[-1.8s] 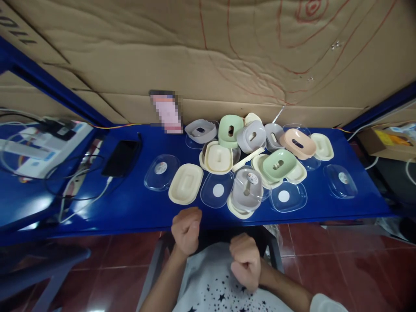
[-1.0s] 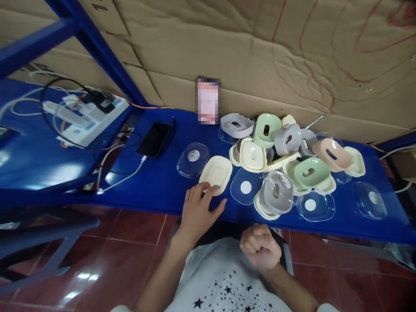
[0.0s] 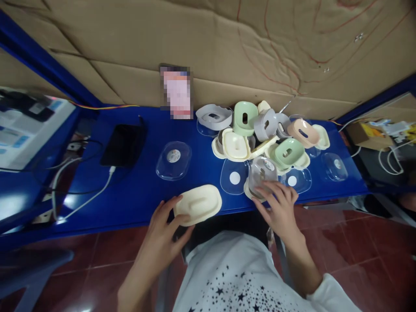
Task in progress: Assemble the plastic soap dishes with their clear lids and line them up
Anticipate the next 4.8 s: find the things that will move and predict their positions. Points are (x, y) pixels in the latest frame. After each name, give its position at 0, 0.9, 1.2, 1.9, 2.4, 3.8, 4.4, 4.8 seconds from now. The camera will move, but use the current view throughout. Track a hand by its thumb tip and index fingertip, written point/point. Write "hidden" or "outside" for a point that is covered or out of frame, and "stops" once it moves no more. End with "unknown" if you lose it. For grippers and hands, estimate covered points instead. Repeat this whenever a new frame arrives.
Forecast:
cream soap dish base: (198, 205) (217, 216) (211, 194) hidden hidden hidden hidden hidden
grey slotted soap dish tray: (263, 176) (238, 213) (227, 213) (194, 199) (191, 202) (194, 199) (188, 198) (192, 198)
clear lid with sticker: (234, 177) (234, 177) (234, 177) (234, 177) (234, 177) (198, 194) (189, 195) (194, 196)
left hand: (189, 223)/(189, 219) (219, 223)/(221, 210) (205, 222)/(207, 217) (186, 221)/(173, 196) (184, 221)/(190, 203) (195, 217)/(204, 203) (183, 218)/(190, 215) (187, 219)/(189, 212)
right hand: (256, 198)/(253, 190) (255, 236)/(248, 234) (248, 228)/(240, 232) (214, 215)/(203, 214) (210, 217)/(195, 216) (222, 195)/(216, 192) (207, 208)/(189, 204) (206, 212)/(191, 208)

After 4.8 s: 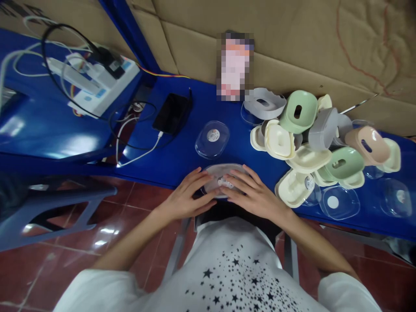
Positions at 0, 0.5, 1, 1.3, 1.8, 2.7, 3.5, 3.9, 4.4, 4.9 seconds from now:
grey slotted soap dish tray: (223, 180) (226, 179) (226, 178) (213, 176) (173, 162) (189, 147) (185, 146) stops
clear lid with sticker: (224, 179) (226, 178) (227, 177) (213, 175) (173, 160) (189, 145) stops
clear lid with sticker: (213, 139) (213, 139) (213, 139) (213, 139) (224, 150) (241, 166) (232, 175) (234, 167) (226, 167) (226, 167)
cream soap dish base: (280, 140) (280, 140) (280, 140) (280, 140) (280, 140) (280, 140) (279, 142) (274, 172) (243, 182) (239, 187)
grey slotted soap dish tray: hidden hidden hidden hidden hidden hidden (265, 133) (265, 133) (279, 139) (275, 187)
left hand: (213, 197)/(218, 192) (216, 195)/(230, 197) (215, 194)/(229, 195) (205, 194)/(215, 191) (176, 179)/(180, 166) (199, 160)/(201, 145) (234, 198)/(242, 183) (237, 192)/(244, 173) (240, 201)/(241, 182) (248, 208)/(234, 169)
right hand: (231, 197)/(220, 188) (240, 196)/(225, 188) (238, 196)/(227, 182) (233, 192)/(217, 184) (220, 178)/(219, 164) (258, 200)/(250, 192) (279, 168)/(277, 156) (293, 196)/(295, 191) (278, 166)/(277, 148) (301, 166)/(288, 169)

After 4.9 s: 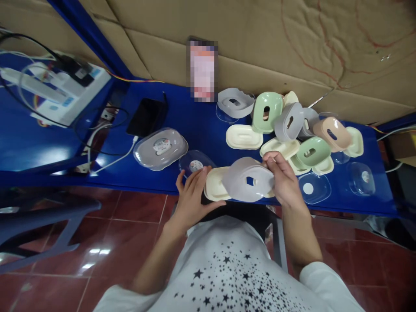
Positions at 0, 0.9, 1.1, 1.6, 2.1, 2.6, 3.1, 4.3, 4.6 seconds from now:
clear lid with sticker: (196, 164) (196, 164) (196, 164) (196, 164) (222, 168) (216, 176) (214, 174) (214, 135) (214, 135)
grey slotted soap dish tray: (249, 179) (229, 189) (231, 187) (204, 200) (185, 193) (217, 180) (215, 177) (214, 138) (214, 138)
cream soap dish base: (273, 177) (273, 177) (273, 177) (273, 177) (273, 177) (273, 177) (273, 177) (225, 184) (215, 184)
cream soap dish base: (280, 148) (280, 148) (280, 148) (280, 148) (280, 148) (280, 148) (280, 148) (271, 153) (252, 164)
left hand: (226, 203)/(207, 167) (225, 203)/(212, 169) (226, 205)/(218, 174) (192, 214)/(193, 203) (174, 210)/(175, 200) (209, 191)/(203, 168) (208, 190)/(203, 167) (221, 196)/(224, 182) (208, 196)/(211, 182)
right hand: (268, 157)/(259, 161) (230, 177)/(220, 167) (228, 176)/(220, 168) (223, 165)/(213, 157) (228, 182)/(224, 166) (229, 194)/(214, 182) (231, 191)/(218, 175) (267, 171)/(261, 162) (250, 185)/(251, 167)

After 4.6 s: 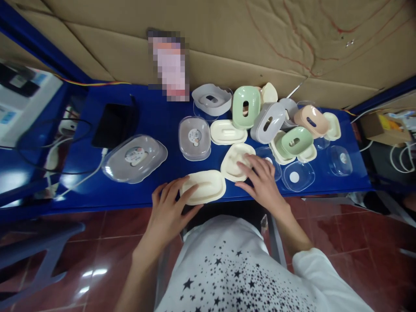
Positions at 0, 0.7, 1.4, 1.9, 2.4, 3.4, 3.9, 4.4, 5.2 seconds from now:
cream soap dish base: (203, 187) (213, 187) (217, 184) (223, 186) (208, 192) hidden hidden hidden hidden
cream soap dish base: (238, 162) (225, 143) (225, 143) (225, 143) (225, 143) (225, 143) (225, 143) (224, 145) (241, 164)
clear lid with sticker: (268, 163) (275, 163) (257, 161) (258, 162) (258, 162) (232, 181) (217, 182) (183, 185) (170, 176)
green slotted soap dish tray: (296, 140) (296, 140) (296, 140) (294, 142) (222, 182) (226, 184) (216, 185) (183, 187) (172, 178)
grey slotted soap dish tray: (268, 123) (268, 123) (268, 123) (268, 123) (268, 123) (268, 123) (268, 123) (268, 123) (270, 136)
left hand: (197, 201)/(198, 187) (208, 201)/(206, 187) (211, 198)/(211, 183) (216, 198)/(215, 179) (211, 197)/(212, 175) (216, 200)/(212, 174) (211, 200)/(209, 176) (181, 203)/(169, 185) (200, 207)/(198, 195)
right hand: (239, 183)/(237, 165) (269, 168)/(272, 155) (261, 179)/(258, 164) (296, 166)/(295, 153) (234, 209)/(232, 195) (241, 202)/(233, 187) (227, 199)/(214, 189) (228, 180)/(223, 164) (262, 155)/(258, 144)

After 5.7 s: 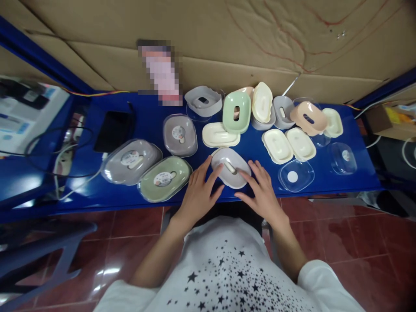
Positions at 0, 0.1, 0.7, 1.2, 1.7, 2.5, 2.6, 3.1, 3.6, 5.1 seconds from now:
grey slotted soap dish tray: (231, 168) (231, 171) (228, 174) (221, 181) (229, 179) (230, 180) (227, 180) (208, 175) (196, 152) (196, 152)
clear lid with sticker: (296, 175) (296, 175) (296, 175) (292, 177) (229, 177) (230, 178) (228, 178) (208, 174) (197, 150) (197, 150)
cream soap dish base: (220, 135) (220, 135) (220, 135) (220, 135) (220, 135) (220, 135) (220, 135) (234, 148) (246, 174) hidden
green slotted soap dish tray: (237, 113) (237, 113) (237, 113) (237, 113) (237, 113) (237, 113) (237, 113) (237, 113) (237, 134) (244, 152)
left hand: (221, 185)/(224, 165) (219, 189)/(222, 173) (224, 189)/(220, 162) (216, 196)/(214, 180) (225, 195)/(212, 168) (218, 195)/(219, 177) (218, 195)/(217, 177) (205, 192)/(201, 187) (238, 189)/(241, 184) (230, 173)/(236, 158)
right hand: (236, 193)/(237, 171) (232, 193)/(233, 171) (231, 193)/(225, 176) (278, 191)/(281, 181) (253, 177)/(263, 158) (238, 196)/(231, 187) (236, 198)/(230, 185) (238, 166)/(234, 157) (242, 150)/(236, 137) (275, 167)/(280, 153)

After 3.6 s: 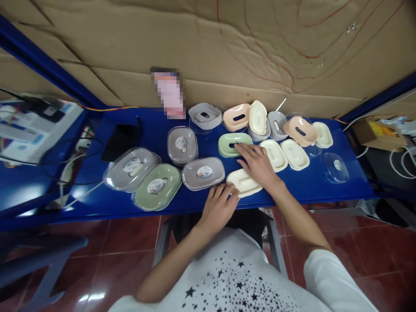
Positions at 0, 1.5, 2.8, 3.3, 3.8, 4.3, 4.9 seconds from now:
green slotted soap dish tray: (235, 145) (241, 161) (242, 148) (245, 153) (245, 151) (244, 149) (239, 144)
cream soap dish base: (274, 155) (276, 158) (229, 178) (243, 178) (243, 178) (243, 178) (245, 181)
clear lid with sticker: (334, 167) (334, 167) (335, 167) (269, 155) (247, 148) (245, 146) (239, 141)
left hand: (237, 197)/(239, 191) (229, 181)/(234, 167) (237, 203)/(239, 188) (244, 167)/(243, 160) (237, 162)/(240, 145) (237, 160)/(236, 146) (240, 197)/(245, 183)
right hand: (240, 159)/(234, 147) (272, 175)/(276, 162) (326, 172)/(341, 169) (270, 168)/(270, 149) (254, 163)/(249, 147) (252, 169)/(248, 151) (302, 156)/(303, 145)

